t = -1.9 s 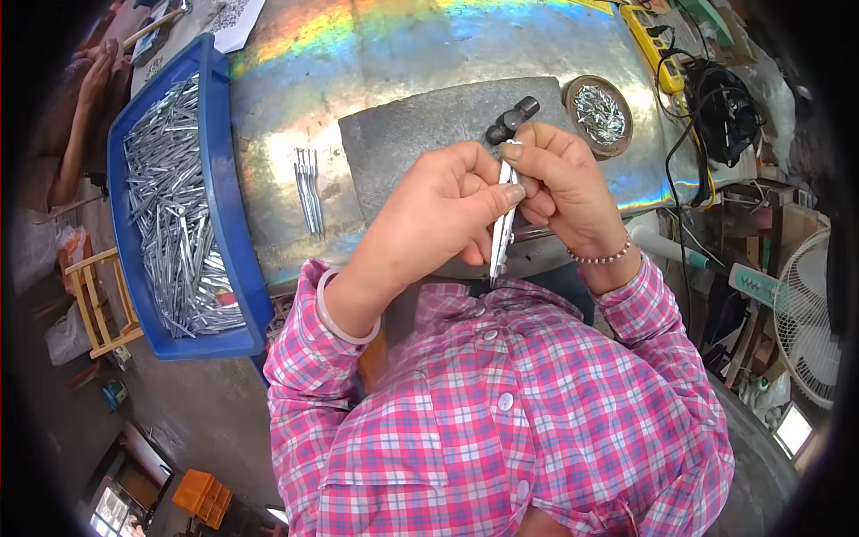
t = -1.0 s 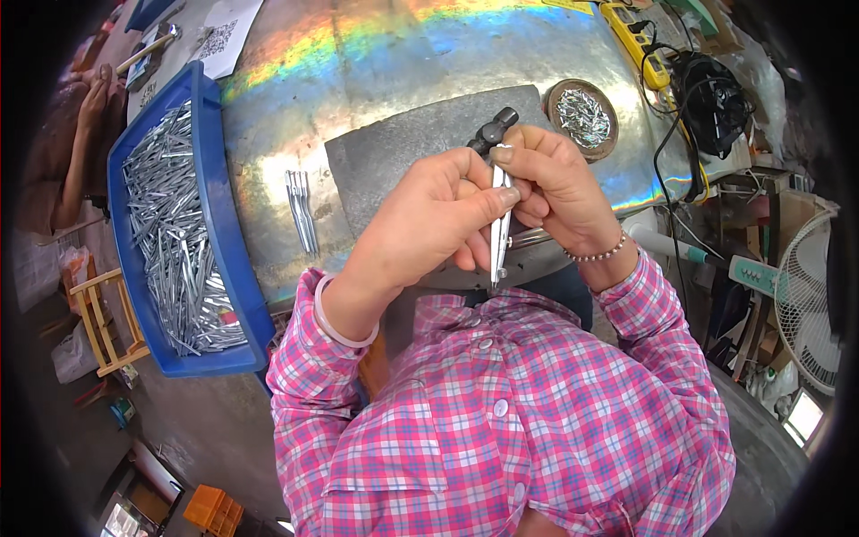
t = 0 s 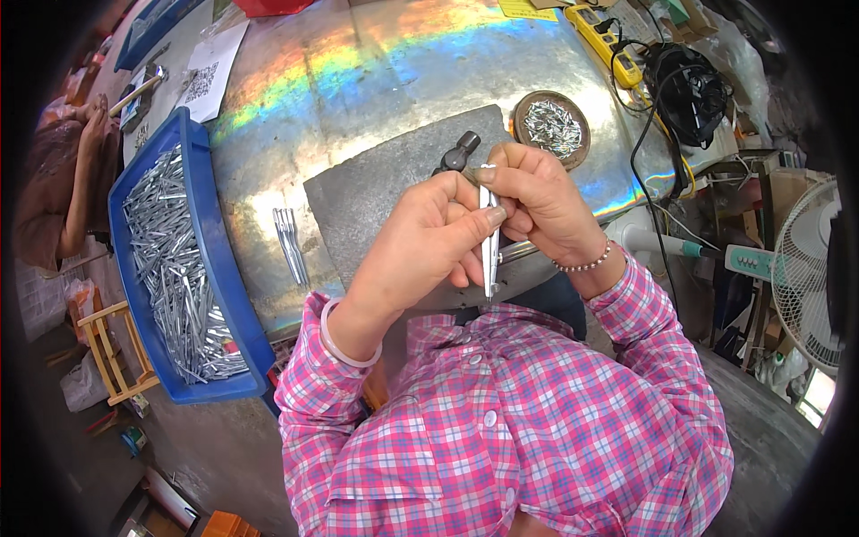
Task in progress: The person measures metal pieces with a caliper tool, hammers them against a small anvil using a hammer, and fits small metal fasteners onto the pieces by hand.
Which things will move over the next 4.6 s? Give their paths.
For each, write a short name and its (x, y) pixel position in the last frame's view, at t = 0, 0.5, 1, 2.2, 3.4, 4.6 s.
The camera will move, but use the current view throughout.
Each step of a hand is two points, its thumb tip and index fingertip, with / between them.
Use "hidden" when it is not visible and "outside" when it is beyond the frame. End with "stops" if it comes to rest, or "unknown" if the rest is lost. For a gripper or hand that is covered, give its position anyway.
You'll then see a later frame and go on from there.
ball-peen hammer with wooden handle: (464, 157) (464, 157) (464, 157) (494, 192) stops
silver metal compass piece: (486, 238) (463, 254) (283, 280) (274, 246) (279, 252) (279, 252)
silver metal caliper tool: (494, 230) (574, 168) (609, 141) stops
left hand: (500, 212)/(485, 219) (464, 233)/(457, 235) (296, 268)/(299, 258) (279, 242)/(270, 234) (287, 256)/(278, 245) (407, 241)/(389, 211)
right hand: (487, 171)/(503, 186) (601, 124)/(605, 135) (606, 110)/(611, 111) (523, 216)/(516, 189) (494, 222)/(494, 205) (490, 221)/(493, 208)

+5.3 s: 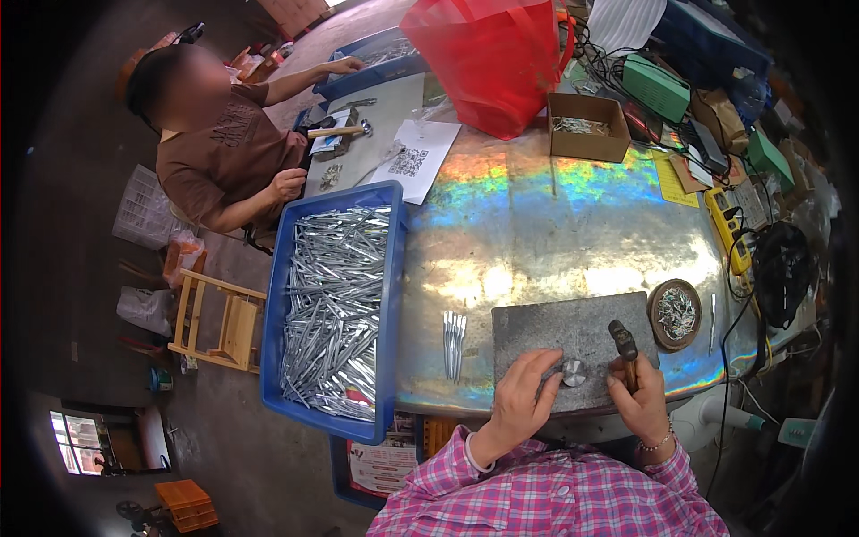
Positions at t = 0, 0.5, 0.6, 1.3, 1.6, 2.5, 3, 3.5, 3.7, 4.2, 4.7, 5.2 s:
ball-peen hammer with wooden handle: (628, 358) (626, 360) (625, 363) (624, 363) (635, 359) (658, 340) (647, 342) (640, 346) (639, 345) (640, 342) (628, 354) (628, 355)
right hand: (612, 378)/(618, 368) (608, 381)/(618, 371) (608, 384)/(618, 374) (606, 385)/(616, 374) (618, 375)/(622, 370) (645, 346)/(641, 340) (637, 352)/(630, 339) (626, 361)/(618, 346) (626, 361)/(618, 347) (625, 362)/(622, 357) (613, 372)/(614, 368) (612, 374)/(614, 367)

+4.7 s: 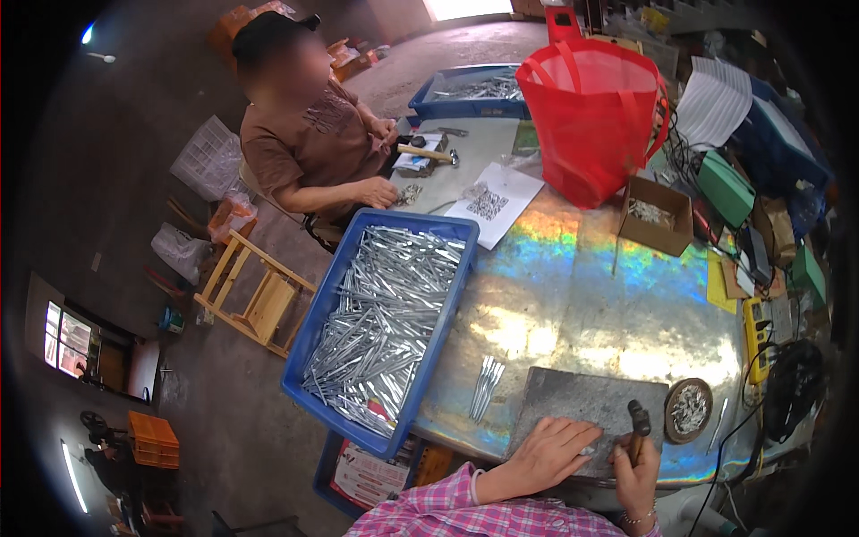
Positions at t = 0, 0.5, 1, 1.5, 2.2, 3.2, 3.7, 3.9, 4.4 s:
ball-peen hammer with wooden handle: (638, 436) (637, 437) (641, 437) (640, 434) (612, 437) (618, 430) (639, 439) stops
right hand: (620, 449)/(622, 446) (618, 451)/(622, 445) (619, 450)/(624, 444) (620, 449)/(623, 443) (601, 448)/(614, 441) (606, 446)/(616, 436) (619, 449)/(622, 446) stops

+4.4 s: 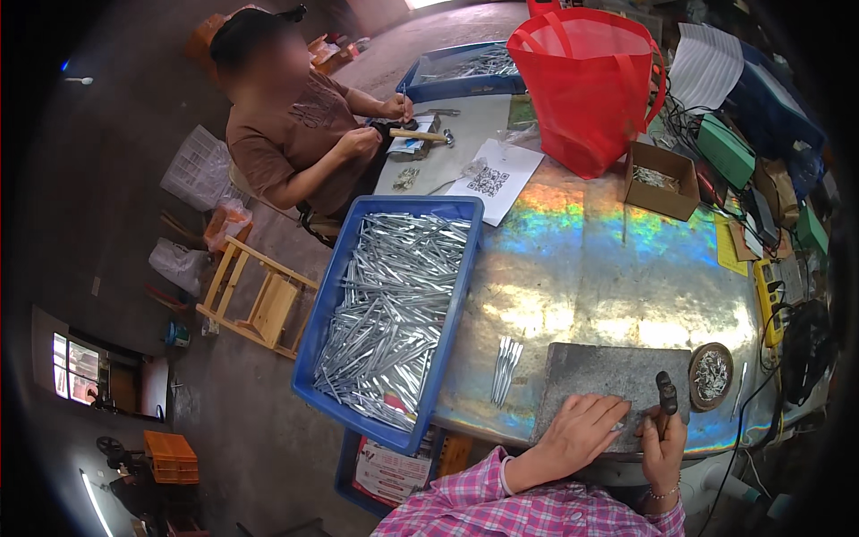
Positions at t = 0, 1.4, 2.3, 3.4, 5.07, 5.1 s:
ball-peen hammer with wooden handle: (664, 409) (676, 395) (664, 401) (647, 410) (722, 359) (722, 359)
left hand: (614, 432)/(625, 403) (384, 388)/(383, 378) (407, 356)/(408, 356) (556, 421)/(556, 410) (559, 409)/(563, 403) (558, 409)/(562, 403)
right hand: (648, 420)/(648, 415) (655, 414)/(657, 406) (646, 416)/(650, 412) (638, 425)/(645, 414) (716, 369)/(720, 370) (716, 369)/(719, 370)

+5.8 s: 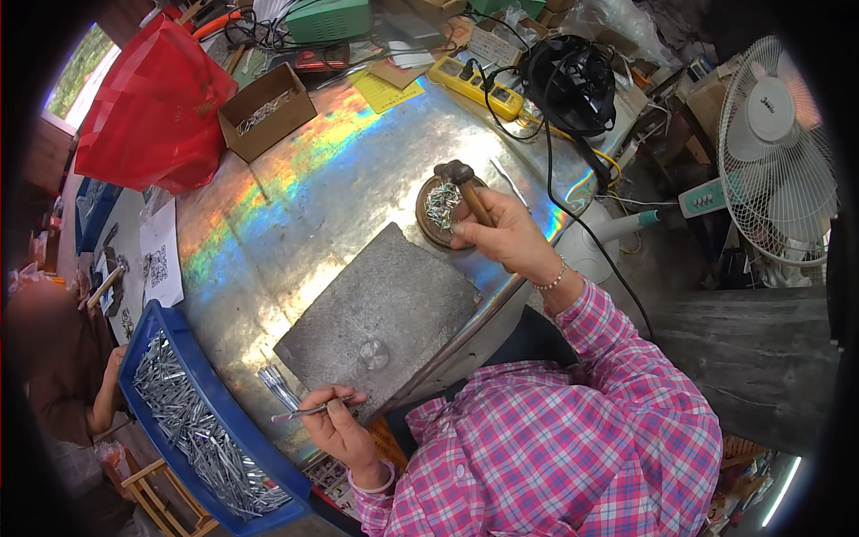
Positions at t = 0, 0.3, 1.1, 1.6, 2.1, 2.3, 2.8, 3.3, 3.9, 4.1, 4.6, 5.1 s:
ball-peen hammer with wooden handle: (470, 196) (452, 242) (392, 352) (391, 350) (410, 314) (412, 316) (417, 307) (411, 322) (407, 329) (410, 333) (418, 338) (430, 335)
silver metal compass piece: (313, 409) (320, 417) (344, 419) (345, 417) (363, 394) (372, 384) (356, 392) (362, 381) (365, 383) (364, 385) (359, 396) (365, 390)
left hand: (330, 401)/(328, 390) (344, 408)/(336, 398) (380, 408)/(372, 402) (377, 408)/(373, 400) (384, 387)/(382, 376) (387, 377)/(386, 366) (377, 383)/(382, 369) (375, 379)/(383, 364) (368, 384)/(377, 367) (364, 385)/(377, 368) (373, 389)/(381, 371) (373, 387)/(387, 371)
right hand: (459, 227)/(456, 219) (443, 274)/(444, 270) (399, 387)/(404, 378) (395, 385)/(396, 379) (410, 349)/(415, 346) (408, 348)/(414, 345) (407, 341)/(416, 336) (405, 358)/(408, 356) (396, 367)/(401, 363) (394, 370)/(397, 358) (403, 371)/(395, 349) (409, 373)/(414, 363)

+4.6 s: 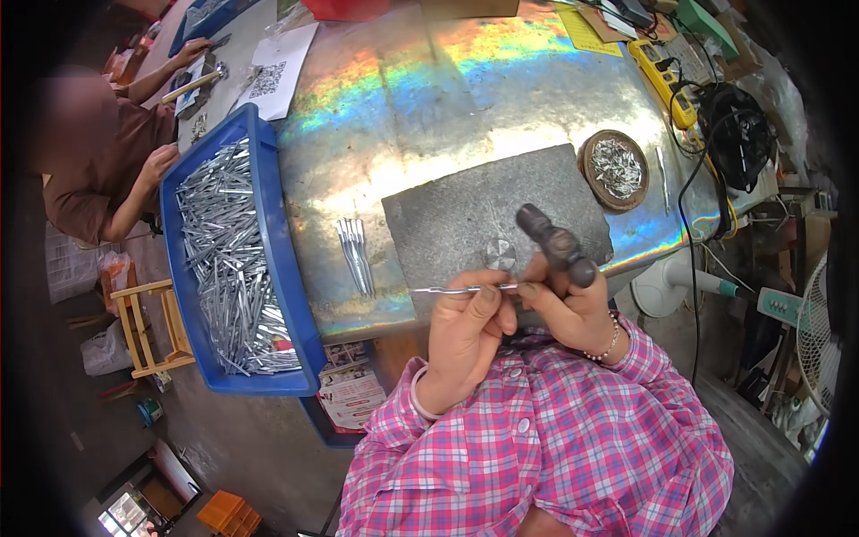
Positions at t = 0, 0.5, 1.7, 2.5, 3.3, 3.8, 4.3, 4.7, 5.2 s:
ball-peen hammer with wooden handle: (553, 262) (565, 266) (508, 245) (564, 246) (564, 243) (563, 242) (549, 237) (548, 246) (482, 313)
silver metal compass piece: (463, 290) (472, 287) (402, 289) (444, 266) (447, 270) (508, 315) (488, 290) (493, 286) hidden
small metal fastener: (514, 286) (521, 291) (456, 293) (495, 266) (494, 265) hidden hidden hidden hidden
left hand: (484, 290)/(500, 275) (484, 288)/(505, 279) (415, 291)/(426, 282) (479, 266)/(481, 257) (481, 266)/(485, 258) (501, 277)/(510, 267) (491, 275)/(502, 261) (488, 275)/(505, 260) (508, 296)/(512, 267)
right hand: (520, 287)/(523, 261) (523, 292)/(532, 285) (506, 278)/(508, 228) (553, 268)/(552, 236) (551, 266)/(555, 243) (552, 265)/(557, 243) (545, 264)/(551, 246) (542, 276)/(541, 248) (522, 327)/(531, 295)

